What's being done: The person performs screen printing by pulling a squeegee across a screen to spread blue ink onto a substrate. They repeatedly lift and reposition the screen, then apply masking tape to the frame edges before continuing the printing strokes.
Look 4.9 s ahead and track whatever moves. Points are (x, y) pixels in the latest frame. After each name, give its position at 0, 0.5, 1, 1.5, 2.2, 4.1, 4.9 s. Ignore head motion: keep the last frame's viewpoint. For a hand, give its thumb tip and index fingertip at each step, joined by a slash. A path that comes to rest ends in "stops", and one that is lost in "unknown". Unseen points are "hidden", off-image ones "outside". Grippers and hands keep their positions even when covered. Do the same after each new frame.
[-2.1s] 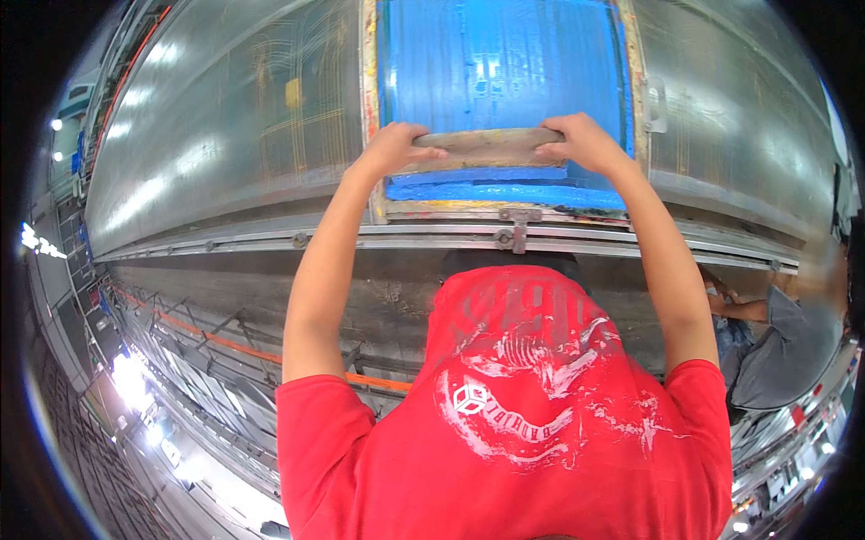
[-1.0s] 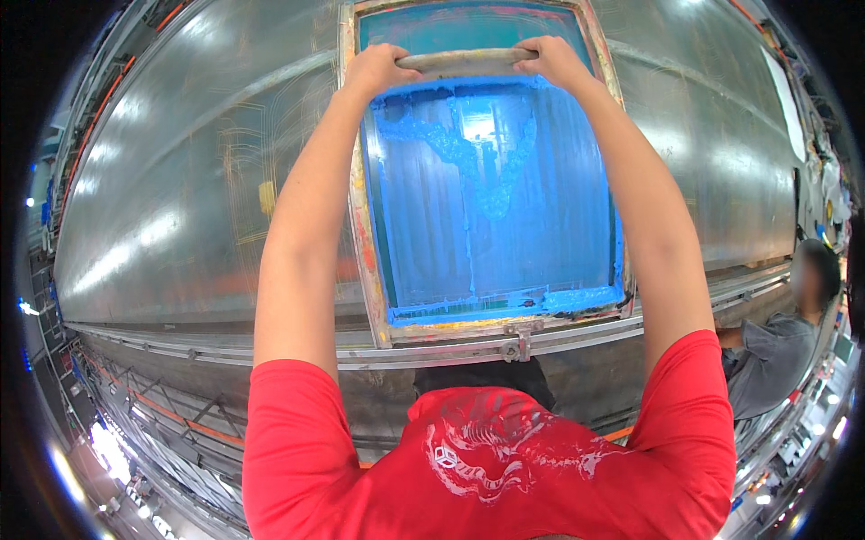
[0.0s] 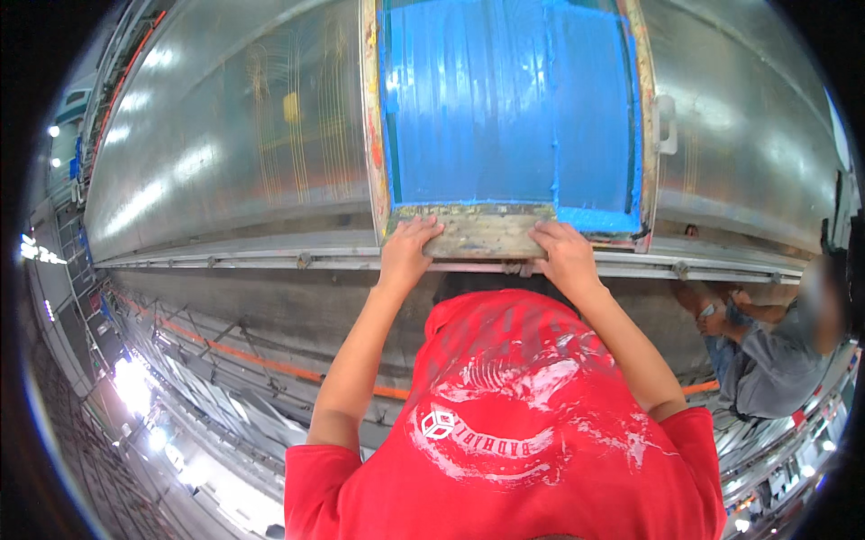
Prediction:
wooden squeegee: (481, 231) (478, 229) (487, 230) (478, 245) (377, 240) (336, 252) (353, 242)
wood-framed printing screen with blue ink: (511, 70) (502, 76) (508, 94) (501, 96) (413, 91) (408, 72) (396, 64)
left hand: (424, 254)/(439, 226) (426, 244)/(440, 221) (442, 245)/(457, 221) (423, 259)/(434, 237) (329, 256)/(335, 238) (304, 251)/(302, 239) (308, 251)/(314, 234)
right hand: (541, 258)/(536, 232) (659, 89)/(660, 91) (676, 89)/(677, 91) (683, 88)/(680, 88) (544, 88)/(544, 90) (510, 96)/(518, 84) (521, 91)/(523, 84)

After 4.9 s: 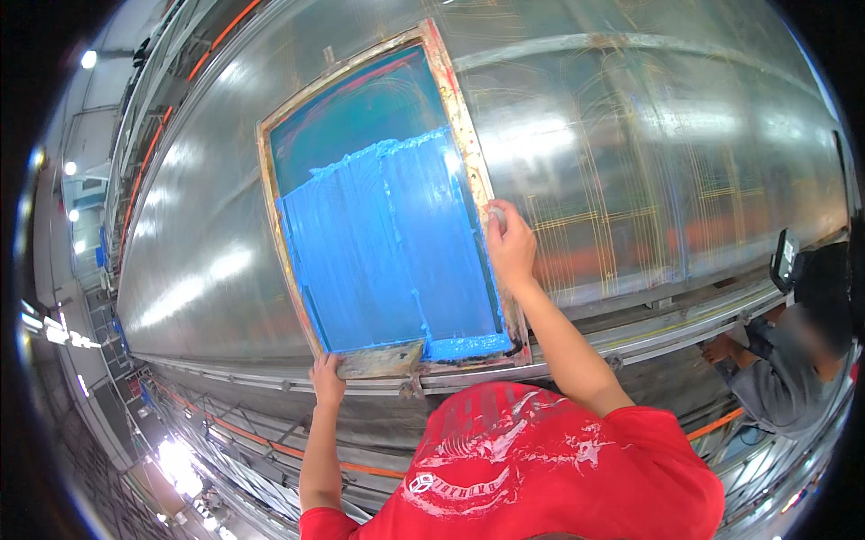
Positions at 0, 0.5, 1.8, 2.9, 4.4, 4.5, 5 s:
wooden squeegee: (377, 362) (381, 353) (370, 344) (369, 347) (383, 345) (385, 345) (401, 342)
left hand: (339, 374)/(341, 360) (340, 369)/(343, 354) (336, 361)/(336, 350) (333, 365)/(337, 351) (346, 368)/(349, 351) (347, 368)/(351, 350) (359, 355)/(363, 342)
right hand: (495, 215)/(496, 205) (505, 203)/(504, 193) (491, 193)/(491, 193) (491, 204)/(489, 200) (507, 195)/(512, 177) (515, 206)/(520, 186) (536, 278)/(538, 261)

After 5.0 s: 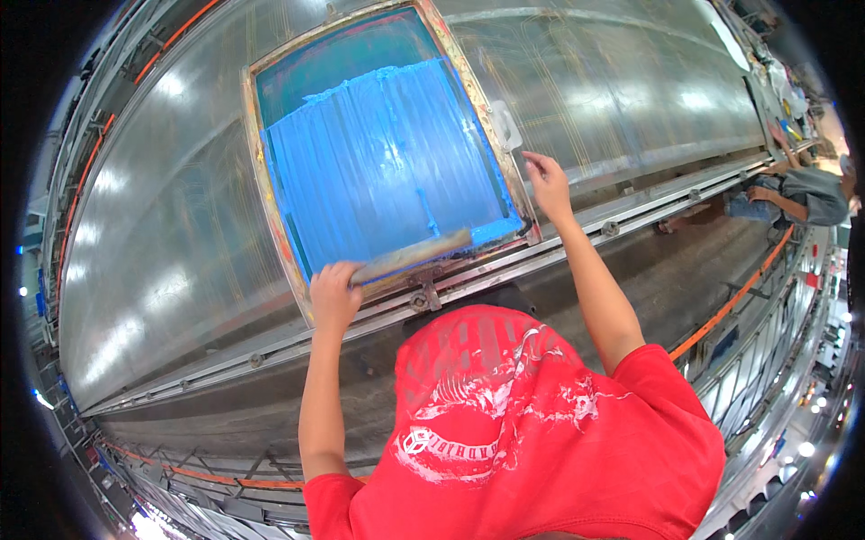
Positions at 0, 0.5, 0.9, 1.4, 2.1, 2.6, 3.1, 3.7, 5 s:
wooden squeegee: (401, 259) (435, 205) (437, 211) (436, 214) (422, 177) (396, 86) (442, 229) (441, 220) (377, 270)
left hand: (353, 287)/(358, 268) (401, 227)/(389, 210) (395, 230)/(392, 217) (395, 235)/(389, 224) (385, 195)/(381, 189) (357, 107)/(360, 100) (404, 264)/(411, 241) (415, 237)/(388, 232) (346, 304)/(346, 283)
right hand: (526, 166)/(524, 153) (480, 202)/(469, 173) (481, 201)/(471, 183) (480, 199)/(470, 182) (464, 160)/(456, 146) (439, 78)/(433, 67) (502, 238)/(488, 216) (479, 208)/(485, 194) (437, 273)/(421, 253)

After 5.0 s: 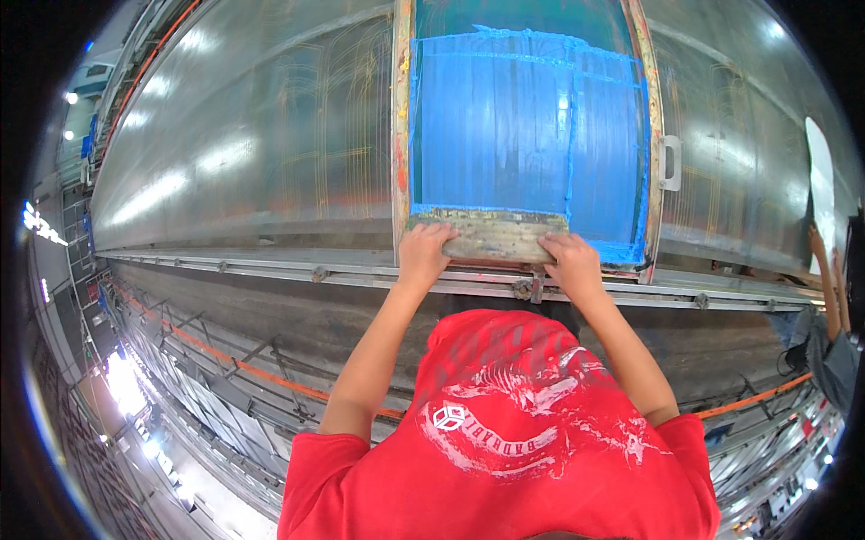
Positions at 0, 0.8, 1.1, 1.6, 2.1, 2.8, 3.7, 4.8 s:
wooden squeegee: (492, 236) (492, 255) (491, 254) (498, 265) (435, 251) (334, 247) (331, 239) (343, 213)
wood-framed printing screen with blue ink: (527, 105) (524, 112) (522, 106) (536, 114) (477, 87) (383, 107) (383, 117) (383, 117)
left hand: (443, 254)/(454, 234) (446, 272)/(462, 250) (450, 271)/(463, 250) (450, 281)/(466, 260) (384, 271)/(397, 248) (286, 266)/(296, 245) (286, 256)/(296, 236) (333, 222)/(318, 206)
right hand: (550, 267)/(545, 241) (668, 125)/(666, 124) (669, 123)/(670, 122) (690, 136)/(691, 134) (648, 100)/(647, 95) (495, 109)/(497, 108) (413, 156)/(420, 136) (364, 213)/(389, 200)

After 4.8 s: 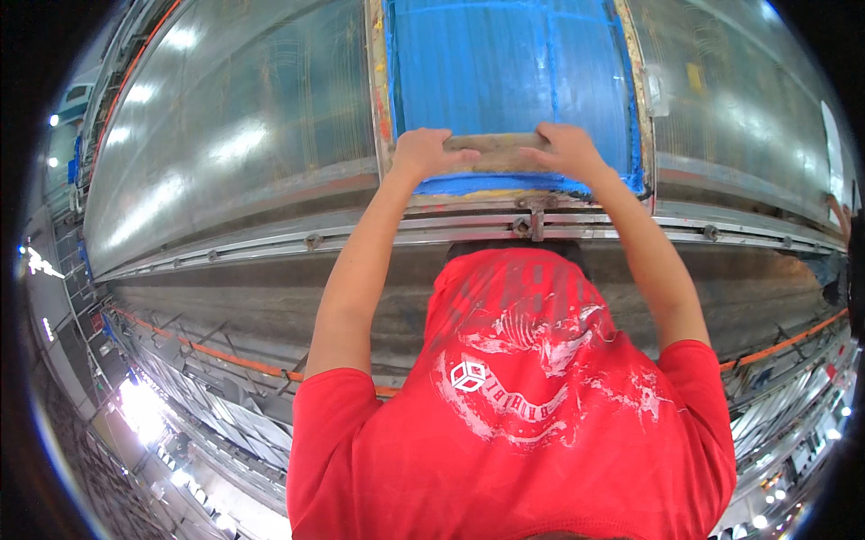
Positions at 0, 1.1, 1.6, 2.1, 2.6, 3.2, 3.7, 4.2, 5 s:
wooden squeegee: (487, 154) (476, 54) (483, 191) (484, 161) (530, 63) (562, 53) (569, 196) stops
left hand: (478, 162)/(439, 150) (421, 71)/(433, 55) (434, 213)/(446, 187) (452, 174)/(423, 163) (493, 71)/(474, 52) (498, 56)/(511, 45) (505, 215)/(525, 191) (506, 222)/(524, 193) (509, 223)/(525, 194)
right hand: (524, 151)/(542, 139) (538, 63)/(525, 46) (548, 213)/(538, 184) (537, 161)/(547, 148) (588, 65)/(589, 52) (615, 68)/(608, 53) (624, 223)/(621, 198) (658, 104)/(656, 100) (641, 62)/(638, 62)

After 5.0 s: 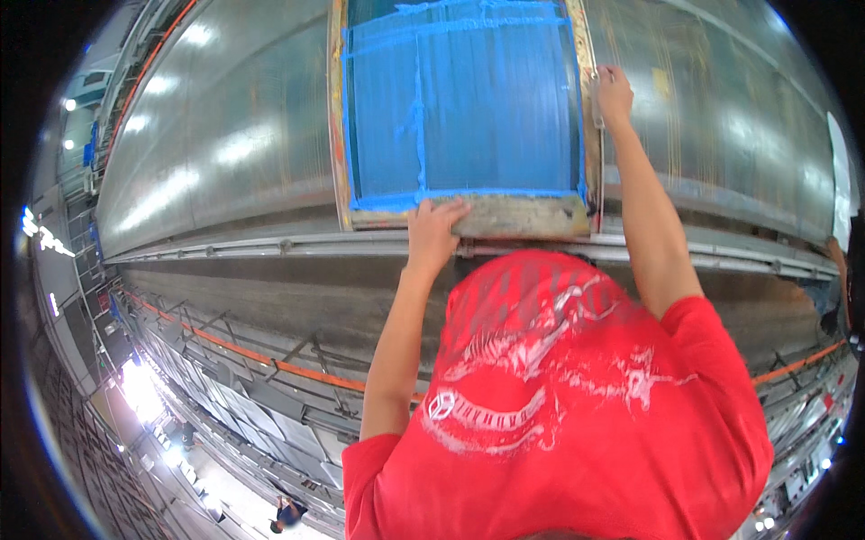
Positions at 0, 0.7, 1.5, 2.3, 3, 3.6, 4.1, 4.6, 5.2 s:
wooden squeegee: (511, 217) (511, 221) (505, 212) (497, 171) (499, 31) (498, 215) (499, 181) (435, 67) (422, 136)
left hand: (452, 238)/(467, 212) (454, 236)/(468, 212) (461, 221)/(454, 208) (473, 183)/(440, 162) (455, 42)/(450, 31) (446, 233)/(459, 213) (468, 190)/(438, 177) (402, 78)/(384, 65) (377, 158)/(382, 133)
right hand: (604, 72)/(604, 73) (613, 72)/(609, 69) (612, 75)/(610, 71) (523, 179)/(556, 171) (555, 39)/(552, 28) (554, 246)/(553, 217) (548, 184)/(562, 171) (488, 65)/(498, 50) (481, 154)/(471, 130)

